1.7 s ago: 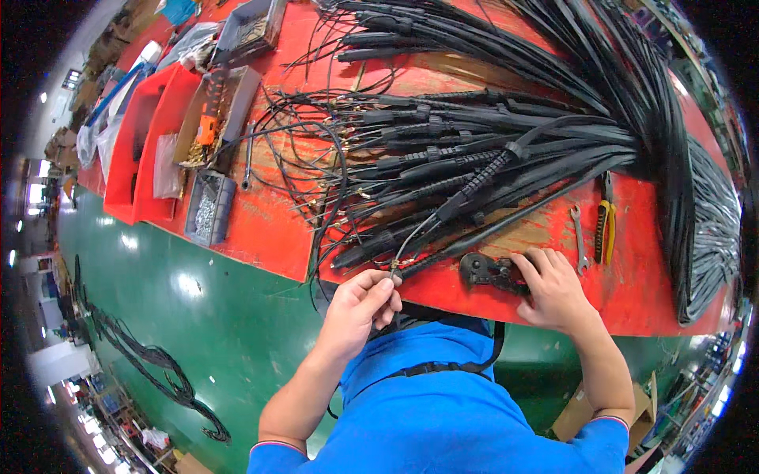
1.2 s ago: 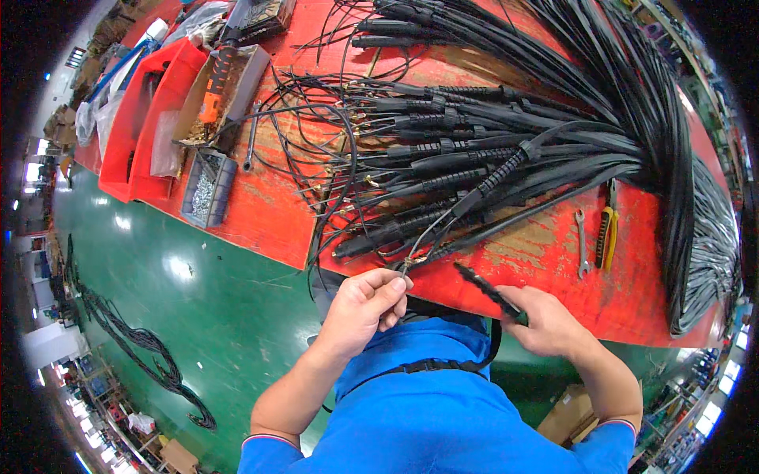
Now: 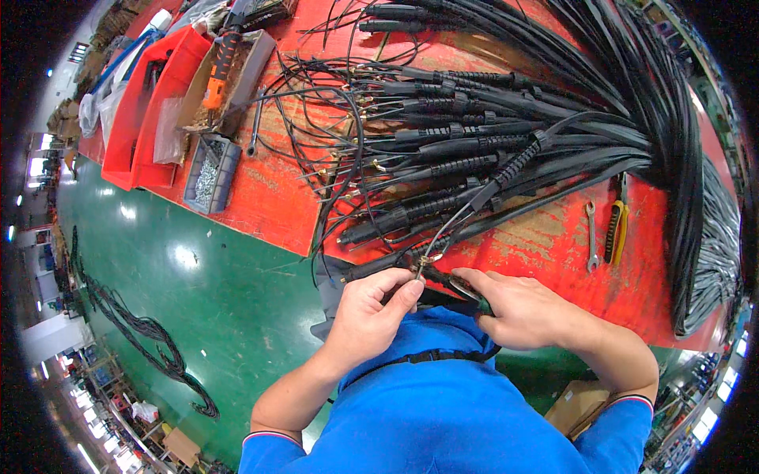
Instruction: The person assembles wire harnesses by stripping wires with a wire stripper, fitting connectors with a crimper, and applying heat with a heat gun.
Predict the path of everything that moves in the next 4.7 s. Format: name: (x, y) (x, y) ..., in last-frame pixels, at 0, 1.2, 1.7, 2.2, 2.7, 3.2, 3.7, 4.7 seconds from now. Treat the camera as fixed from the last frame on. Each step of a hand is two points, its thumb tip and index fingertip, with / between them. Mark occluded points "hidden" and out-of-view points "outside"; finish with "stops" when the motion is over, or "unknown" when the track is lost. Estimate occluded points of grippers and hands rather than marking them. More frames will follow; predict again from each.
green-handled crimper: (463, 290) (456, 292) (456, 293) (455, 294) (457, 294) (455, 274) (496, 261) (541, 263)
black cable with ribbed sleeve: (514, 167) (517, 167) (517, 168) (519, 167) (484, 189) (514, 176) (502, 154) (502, 154)
left hand: (424, 283)/(427, 282) (418, 294)/(418, 292) (420, 293)/(419, 296) (420, 295)/(420, 292) (416, 287)/(410, 303) (431, 264)/(426, 278) (357, 278)/(364, 283) (209, 100)/(208, 95)
right hand: (486, 319)/(462, 269) (487, 326)/(462, 267) (488, 328)/(463, 268) (486, 330)/(462, 271) (481, 322)/(455, 274) (463, 289)/(454, 270) (516, 282)/(507, 241) (535, 290)/(567, 252)

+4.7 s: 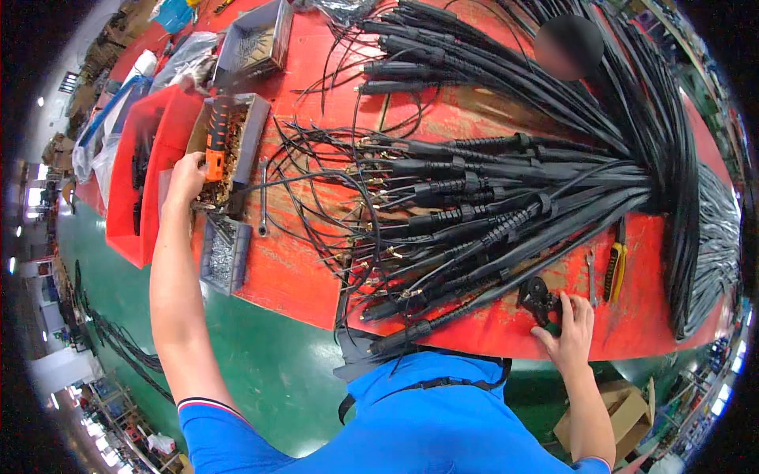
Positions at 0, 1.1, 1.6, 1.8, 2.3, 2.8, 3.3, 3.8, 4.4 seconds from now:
green-handled crimper: (544, 308) hidden (525, 340) stops
black cable with ribbed sleeve: (510, 225) (510, 225) (508, 226) (511, 225) (511, 231) (513, 235) (517, 240) stops
small brass fitting: hidden hidden hidden (361, 316) (411, 308) (422, 313) (423, 314) (425, 320) (431, 320)
left hand: (207, 162)/(204, 156) (206, 164)/(204, 161) (217, 243)/(222, 234) (353, 318)/(358, 309) (404, 313)/(414, 307) (411, 313)/(420, 313) (415, 317)/(420, 311) (415, 324)/(422, 310) (428, 330)/(427, 319)
right hand: (540, 332)/(569, 295) (521, 307)/(523, 288) (436, 281)/(419, 264) (430, 283)/(415, 273) (438, 299)/(429, 294) (442, 308)/(434, 303) (441, 314)/(442, 308) (438, 327)/(435, 314) (441, 325)/(438, 316)

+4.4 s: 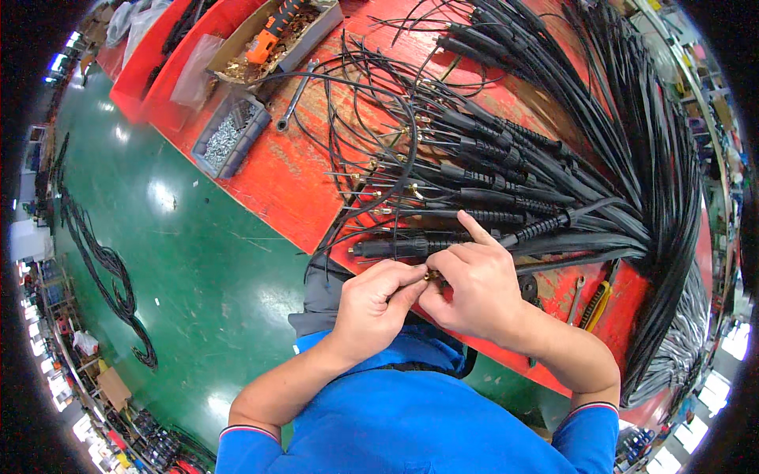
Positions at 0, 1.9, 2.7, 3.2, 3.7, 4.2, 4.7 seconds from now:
small brass fitting: (429, 275) (429, 280) (435, 276) (436, 287) (432, 291) stops
left hand: (422, 285)/(426, 272) (419, 282)/(419, 306) (428, 285)/(426, 260) (428, 289)/(426, 276) (428, 290)/(427, 286) (426, 289)/(427, 287) (435, 298)/(430, 287)

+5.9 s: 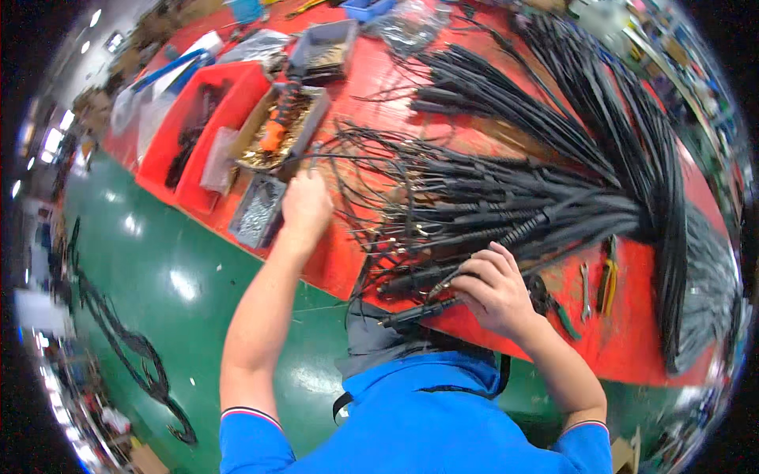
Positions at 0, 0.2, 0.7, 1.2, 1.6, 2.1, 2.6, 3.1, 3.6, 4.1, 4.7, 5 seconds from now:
black cable with ribbed sleeve: (519, 231) (523, 227) (523, 227) (523, 227) (523, 227) (546, 245) stops
small brass fitting: (435, 290) (443, 281) (443, 281) (443, 281) (468, 307) (497, 338) (499, 338) (487, 336) stops
larger steel combination wrench: (312, 154) (312, 151) (310, 189) (381, 265) (425, 266) (454, 325) (469, 332) (445, 321) (449, 323) (449, 316) stops
small steel open-end wrench: (586, 290) (586, 290) (586, 290) (586, 290) (586, 290) (586, 290) (586, 290) (586, 290) (586, 290) (583, 286) (550, 327) (512, 347)
left hand: (320, 186)/(314, 183) (311, 174)/(305, 171) (314, 189)/(309, 200) (387, 268)/(385, 277) (426, 281)/(419, 283) (437, 332)/(442, 322) (440, 340)/(454, 327) (442, 338)/(454, 322) (465, 355)/(456, 328) (471, 352)/(454, 334) (474, 352)/(454, 333) (477, 355)/(458, 334)
right hand: (470, 293)/(466, 284) (481, 294)/(479, 286) (455, 283)/(451, 284) (454, 281)/(452, 276) (461, 296)/(448, 292) (484, 334)/(472, 316) (482, 345)/(475, 318) (471, 342)/(469, 319) (475, 335)/(466, 317) (582, 299)/(590, 282) (549, 337)/(541, 332) (520, 358)/(520, 351)

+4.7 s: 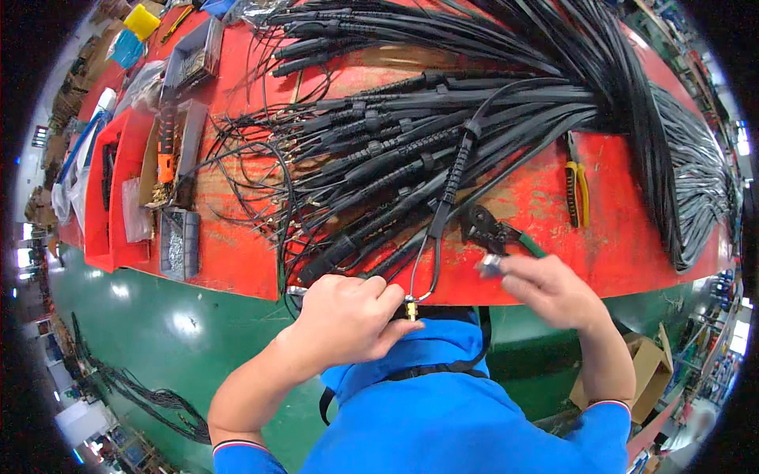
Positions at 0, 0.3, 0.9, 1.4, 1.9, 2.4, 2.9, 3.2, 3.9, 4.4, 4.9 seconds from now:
black cable with ribbed sleeve: (458, 166) (456, 168) (457, 166) (453, 165) (452, 169) (453, 174) (455, 174) (458, 171) (442, 173) stops
small brass fitting: (412, 310) (412, 311) (412, 312) (403, 307) (401, 310) (406, 314) (407, 314) (404, 312) (372, 284) stops
larger steel combination wrench: (350, 297) (349, 296) (348, 297) (340, 294) (338, 296) (343, 298) (346, 301) (345, 302) (332, 292) (179, 232) (200, 222)
small steel open-end wrench: (504, 270) (459, 308) (443, 309) (439, 307) (441, 302) (442, 306) (440, 307) (434, 309) (442, 269) (543, 214) (531, 191)
left hand: (415, 324)/(382, 309) (418, 328)/(385, 310) (422, 330)/(386, 312) (411, 326)/(379, 308) (413, 325)/(379, 308) (414, 327)/(383, 311) (416, 327)/(387, 311) (415, 325)/(390, 304) (336, 274)/(335, 267) (188, 218)/(187, 215) (358, 296)/(340, 288)
right hand: (506, 284)/(497, 278) (474, 319)/(473, 310) (450, 323)/(445, 313) (445, 315)/(440, 305) (458, 314)/(463, 306) (446, 317)/(470, 311) (443, 317)/(466, 315) (438, 316)/(456, 316) (450, 276)/(458, 271) (544, 225)/(544, 210) (491, 232)/(491, 208)

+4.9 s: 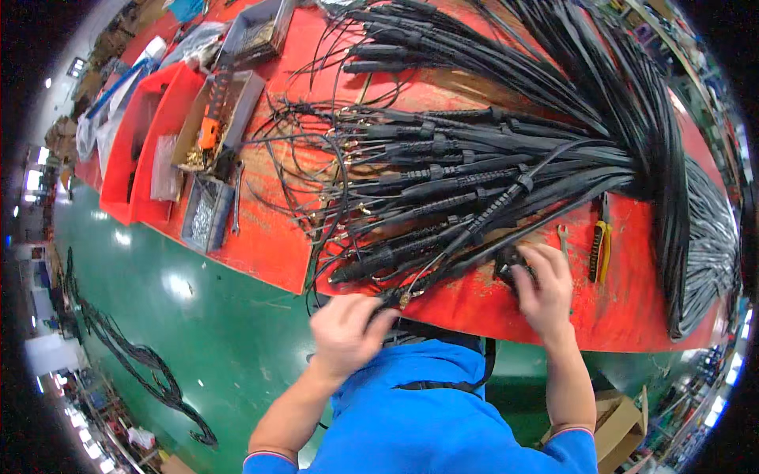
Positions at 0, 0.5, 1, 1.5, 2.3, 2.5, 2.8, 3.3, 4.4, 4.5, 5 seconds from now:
black cable with ribbed sleeve: (497, 207) (491, 208) (491, 204) (499, 195) (491, 205) (490, 205) (496, 211) (510, 195) (506, 203) (505, 202) (505, 211)
small brass fitting: (404, 300) (401, 300) (403, 299) (404, 303) (403, 301) (403, 304) (413, 316) (404, 314) (408, 308) (408, 306) (407, 300)
left hand: (386, 308)/(371, 298) (411, 303)/(399, 296) (404, 311)/(398, 297) (408, 314)/(399, 300) (408, 314)/(399, 297) (409, 316)/(401, 299) (411, 327)/(406, 311) (413, 324)/(408, 309) (415, 316)/(410, 308) (415, 311)/(408, 303) (415, 306)/(410, 298)
right hand: (520, 273)/(526, 251) (429, 293)/(414, 281) (428, 299)/(414, 289) (454, 294)/(422, 261) (427, 302)/(427, 290) (428, 307)/(419, 293) (442, 312)/(443, 302) (473, 272)/(460, 254) (469, 272)/(461, 264) (468, 269)/(464, 262) (466, 276)/(475, 260)

